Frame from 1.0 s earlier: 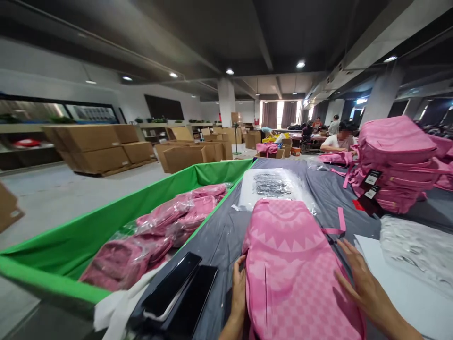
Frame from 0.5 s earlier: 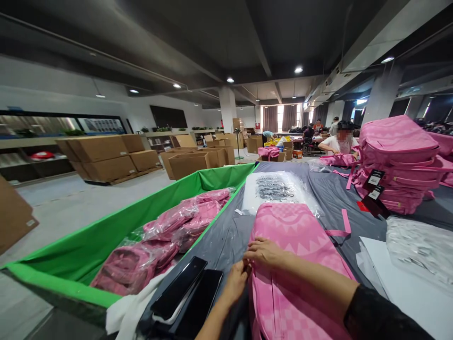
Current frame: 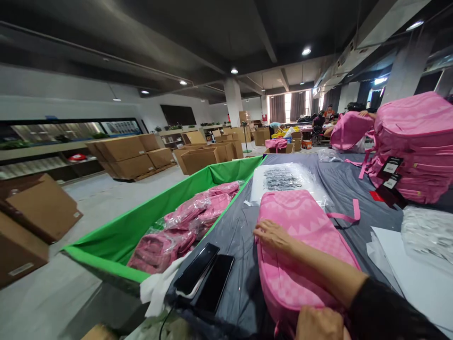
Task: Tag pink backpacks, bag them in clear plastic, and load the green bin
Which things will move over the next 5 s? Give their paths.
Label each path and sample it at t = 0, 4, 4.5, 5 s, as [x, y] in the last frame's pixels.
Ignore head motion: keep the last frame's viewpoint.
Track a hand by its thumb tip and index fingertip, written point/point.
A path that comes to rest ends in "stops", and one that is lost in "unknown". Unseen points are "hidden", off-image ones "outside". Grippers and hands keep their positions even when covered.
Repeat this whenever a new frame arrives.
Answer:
left hand: [338, 325]/[333, 321] [276, 284]/[280, 286] [276, 283]/[280, 285] [272, 272]/[272, 266]

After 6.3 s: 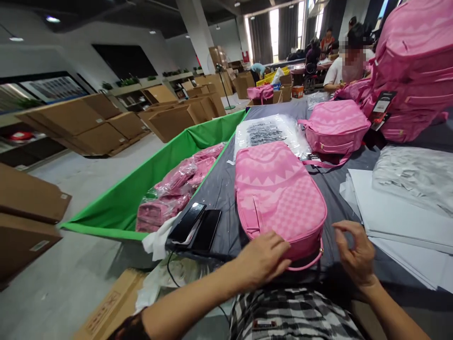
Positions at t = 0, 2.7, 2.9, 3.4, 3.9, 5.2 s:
pink backpack: [278, 200] [283, 209] [280, 208] [269, 200] stops
white tissue paper sheet: [400, 222] [400, 222] [400, 222] [415, 245] [435, 264] [328, 325]
black barcode hang tag: hidden hidden hidden hidden [303, 293] [284, 306]
left hand: [290, 255]/[285, 249] [235, 247]/[232, 236] [261, 263]/[256, 240] [244, 232]/[251, 219] [287, 257]/[297, 246] [287, 266]/[288, 271]
right hand: [331, 235]/[327, 231] [254, 283]/[259, 288] [278, 285]/[279, 287] [412, 254]/[415, 252] [430, 257]/[424, 258] [331, 273]/[330, 272]

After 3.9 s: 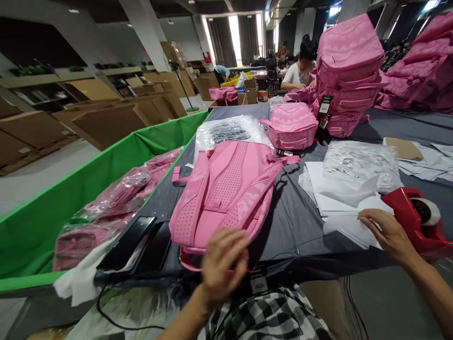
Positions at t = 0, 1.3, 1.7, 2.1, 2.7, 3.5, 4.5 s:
white tissue paper sheet: [355, 223] [285, 291] [255, 286] [282, 295] [239, 270] [242, 288] [217, 291]
black barcode hang tag: [258, 281] [247, 302] [245, 281] [251, 294] [273, 272] [267, 276] hidden
left hand: [245, 250]/[251, 235] [248, 260]/[252, 265] [230, 255]/[242, 247] [244, 267]/[253, 258] [272, 273]/[272, 263] [243, 247]/[246, 244] [241, 255]/[245, 251]
right hand: [359, 221]/[358, 223] [290, 255]/[291, 255] [258, 242]/[267, 243] [277, 252]/[282, 255] [243, 256]/[260, 250] [250, 244]/[254, 238] [249, 263]/[241, 259]

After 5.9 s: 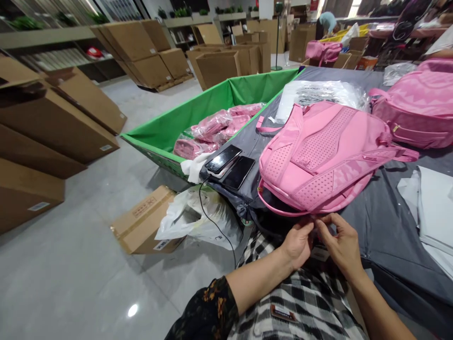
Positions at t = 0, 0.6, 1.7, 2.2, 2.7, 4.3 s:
pink backpack: [323, 158] [323, 158] [323, 158] [323, 158] [323, 158] [337, 198]
white tissue paper sheet: [319, 238] [336, 261] [328, 257] [343, 258] [336, 258] hidden
left hand: [318, 222]/[319, 218] [320, 227]/[312, 222] [312, 224]/[307, 222] [329, 231]/[324, 225] [321, 225]/[318, 223] [290, 137]/[283, 144]
right hand: [317, 220]/[318, 227] [419, 251]/[415, 252] unknown

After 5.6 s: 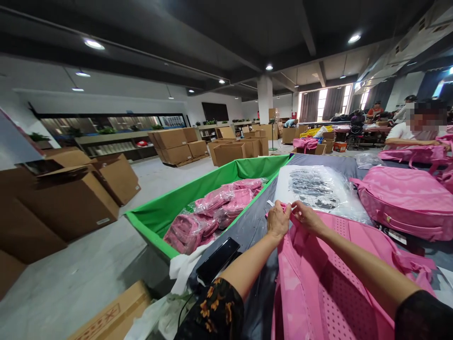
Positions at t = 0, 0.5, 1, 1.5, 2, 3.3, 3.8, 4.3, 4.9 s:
pink backpack: [343, 288] [347, 295] [349, 306] [342, 299] [348, 306] [345, 315] [348, 315] [344, 304] [342, 292]
black thread snips: hidden hidden hidden hidden hidden hidden hidden [446, 313] [351, 224]
left hand: [289, 204]/[287, 208] [282, 200]/[285, 207] [319, 215]/[320, 212] [330, 226]/[328, 216] [330, 226]/[333, 218] [334, 218]/[334, 219] [339, 230]/[338, 222] [334, 220]/[336, 223] [335, 220]/[336, 222]
right hand: [295, 214]/[286, 210] [309, 278]/[315, 284] [379, 282]/[369, 278] [340, 218]/[342, 222] [394, 237]/[394, 248] unknown

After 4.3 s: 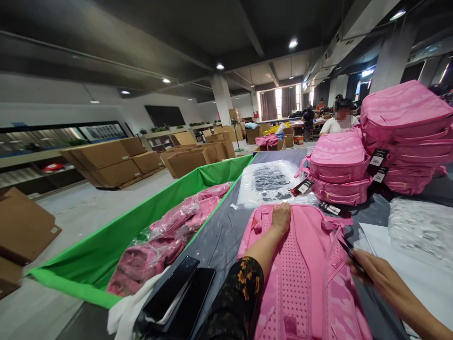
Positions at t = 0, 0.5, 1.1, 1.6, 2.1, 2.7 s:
pink backpack: [301, 279] [298, 268] stops
black thread snips: [352, 258] [299, 208] [296, 209] [302, 210] [295, 208] [315, 204]
left hand: [286, 209]/[289, 210] [286, 208]/[288, 209] [288, 208]/[290, 211] [287, 208]/[289, 209] [287, 207]/[289, 210] [278, 198]/[276, 205]
right hand: [354, 252]/[347, 267] [299, 210]/[302, 210] [297, 211]/[299, 210] [302, 212]/[305, 211] [296, 210]/[298, 208] [316, 207]/[315, 213]

